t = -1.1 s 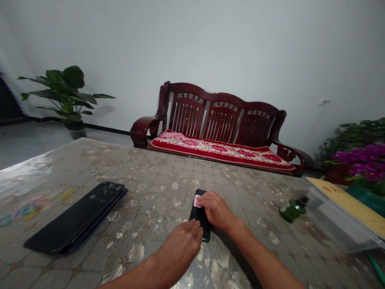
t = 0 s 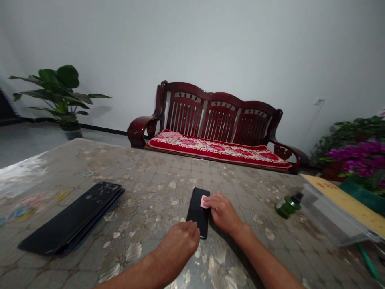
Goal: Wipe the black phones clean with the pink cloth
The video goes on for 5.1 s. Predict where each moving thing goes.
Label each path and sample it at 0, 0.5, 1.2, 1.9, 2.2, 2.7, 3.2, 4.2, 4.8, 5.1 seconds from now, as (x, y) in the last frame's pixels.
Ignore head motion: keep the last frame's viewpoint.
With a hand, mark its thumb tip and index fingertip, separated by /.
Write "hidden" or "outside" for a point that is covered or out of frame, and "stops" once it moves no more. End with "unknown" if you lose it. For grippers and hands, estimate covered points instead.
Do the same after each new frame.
pink cloth: (205, 201) (211, 208) (220, 203) (218, 200) (210, 203) (205, 196) (209, 200) (216, 208) (213, 210) (219, 204)
black phone: (199, 212) (199, 213) (198, 212) (203, 207) (202, 207) (199, 208) (202, 207) (204, 207) stops
left hand: (190, 240)/(198, 236) (192, 212)/(199, 213) (189, 203)/(208, 197) (190, 221)/(195, 202) (189, 221)/(193, 205) (193, 223)/(194, 212) (192, 223)/(193, 212) (192, 221)/(194, 212) stops
right hand: (213, 206)/(201, 207) (221, 213)/(210, 211) (225, 206)/(219, 204) (224, 206)/(214, 201) (214, 210)/(205, 207) (209, 204)/(200, 200) (215, 209)/(204, 202) (221, 211)/(212, 212) (218, 213)/(209, 216) (225, 207)/(215, 208)

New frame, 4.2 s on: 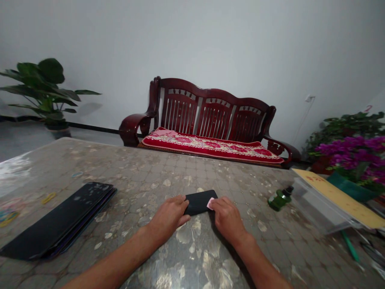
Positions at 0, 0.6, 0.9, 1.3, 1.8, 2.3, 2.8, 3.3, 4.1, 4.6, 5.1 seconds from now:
pink cloth: (211, 204) (207, 206) (213, 200) (199, 200) (215, 187) (215, 194) (215, 201) (211, 207) (188, 212) (181, 222) (185, 215)
black phone: (199, 203) (198, 203) (199, 202) (201, 196) (200, 195) (198, 194) (195, 207) (194, 198) (186, 209) (186, 208) (180, 205)
left hand: (186, 217)/(189, 209) (185, 217)/(189, 209) (186, 215)/(189, 207) (188, 205)/(189, 206) (187, 201)/(186, 202) (186, 198)/(186, 200) (190, 181)/(187, 185) (180, 181)/(201, 183) (180, 188)/(198, 197) (181, 188)/(199, 199) (178, 188)/(187, 184)
right hand: (216, 207)/(206, 208) (213, 209)/(204, 212) (219, 203)/(209, 204) (204, 207)/(195, 202) (221, 194)/(212, 189) (214, 192)/(210, 191) (209, 209)/(215, 211) (202, 209)/(203, 213) (191, 215)/(185, 216) (181, 231)/(174, 230) (183, 242)/(178, 219)

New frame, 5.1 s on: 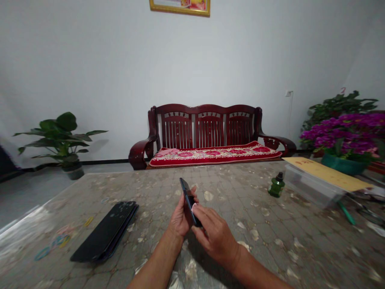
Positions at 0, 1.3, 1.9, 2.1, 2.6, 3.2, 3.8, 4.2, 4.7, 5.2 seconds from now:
pink cloth: (194, 206) (193, 205) (215, 201) hidden hidden hidden hidden hidden hidden hidden
black phone: (190, 202) (186, 202) (184, 199) (190, 200) (191, 198) (214, 197) (257, 195) (260, 196) (264, 199) (264, 199)
left hand: (187, 191)/(194, 187) (175, 196)/(189, 187) (175, 190)/(186, 186) (184, 190)/(191, 185) (192, 191)/(198, 186) (186, 190)/(189, 182) (190, 195)/(191, 187) (195, 197)/(195, 190) (196, 199)/(196, 192) (197, 198)/(196, 193)
right hand: (197, 226)/(190, 209) (198, 210)/(189, 208) (218, 199)/(208, 198) (211, 197)/(208, 198) (195, 218)/(199, 194) (224, 211)/(223, 193) (265, 207)/(265, 197) (269, 207)/(269, 201) (281, 186)/(284, 182) (273, 175)/(279, 179)

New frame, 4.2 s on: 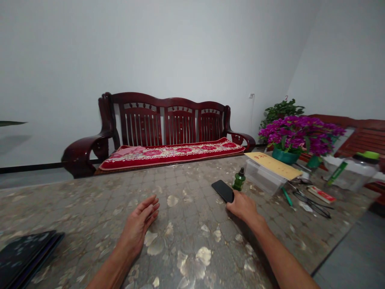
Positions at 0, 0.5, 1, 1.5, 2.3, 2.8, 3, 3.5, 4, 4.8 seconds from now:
pink cloth: hidden hidden hidden hidden hidden hidden (211, 193) (194, 197) stops
black phone: (226, 193) (228, 195) (228, 195) (228, 195) (227, 193) (231, 192) (236, 193) stops
black phone: (17, 258) (17, 258) (17, 258) (17, 258) (17, 258) (17, 258) (17, 258) outside outside outside
green spray bottle: (239, 180) (239, 180) (237, 180) (212, 173) stops
left hand: (153, 207)/(154, 198) (155, 209)/(156, 201) (156, 208)/(156, 201) (158, 209)/(157, 203) (159, 209)/(159, 204) (161, 209)/(160, 204) (158, 209)/(160, 201) (54, 253)/(49, 226) outside outside/(4, 259)
right hand: (232, 203)/(232, 197) (242, 182)/(245, 177) (237, 171)/(241, 175) (211, 164)/(215, 166) (224, 192)/(227, 185) (225, 185)/(231, 180) (207, 178)/(206, 182) (194, 200)/(193, 192) stops

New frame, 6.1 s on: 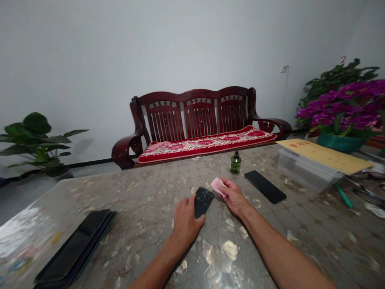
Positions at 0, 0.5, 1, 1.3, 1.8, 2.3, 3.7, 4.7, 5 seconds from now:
pink cloth: (218, 186) (215, 190) (201, 197) (200, 196) (198, 192) (196, 191) (202, 193) (201, 195) (198, 204)
black phone: (200, 206) (196, 215) (190, 216) (189, 217) (189, 217) (189, 218) (192, 216) stops
left hand: (200, 215)/(195, 196) (196, 241)/(199, 212) (198, 239)/(204, 224) (199, 239)/(204, 224) (200, 239)/(204, 224) (199, 241)/(203, 224) (203, 243)/(204, 223) stops
right hand: (218, 187)/(218, 179) (211, 189)/(212, 187) (205, 199)/(198, 203) (204, 196)/(198, 201) (203, 194)/(196, 198) (201, 193)/(194, 196) (207, 197)/(200, 198) (205, 198)/(199, 200) (204, 204)/(197, 209)

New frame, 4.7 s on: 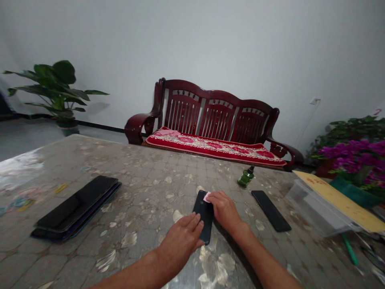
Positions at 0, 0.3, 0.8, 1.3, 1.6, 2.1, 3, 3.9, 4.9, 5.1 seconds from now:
pink cloth: (208, 197) (204, 205) (203, 201) (207, 198) (204, 208) (200, 207) (203, 205) (201, 207) (222, 195) (222, 193)
left hand: (201, 244)/(204, 226) (200, 244)/(204, 227) (200, 241)/(204, 226) (200, 242)/(204, 225) (200, 243)/(203, 226) (202, 241)/(203, 228) (202, 239)/(202, 230) (200, 238)/(203, 231) (196, 198)/(217, 200) (193, 204)/(215, 202)
right hand: (212, 201)/(204, 201) (210, 207)/(201, 209) (208, 203)/(199, 206) (213, 202)/(204, 204) (213, 211)/(202, 214) (207, 208)/(197, 212) (208, 206)/(199, 211) (204, 208)/(197, 214) (225, 195)/(220, 191) (223, 195)/(220, 190)

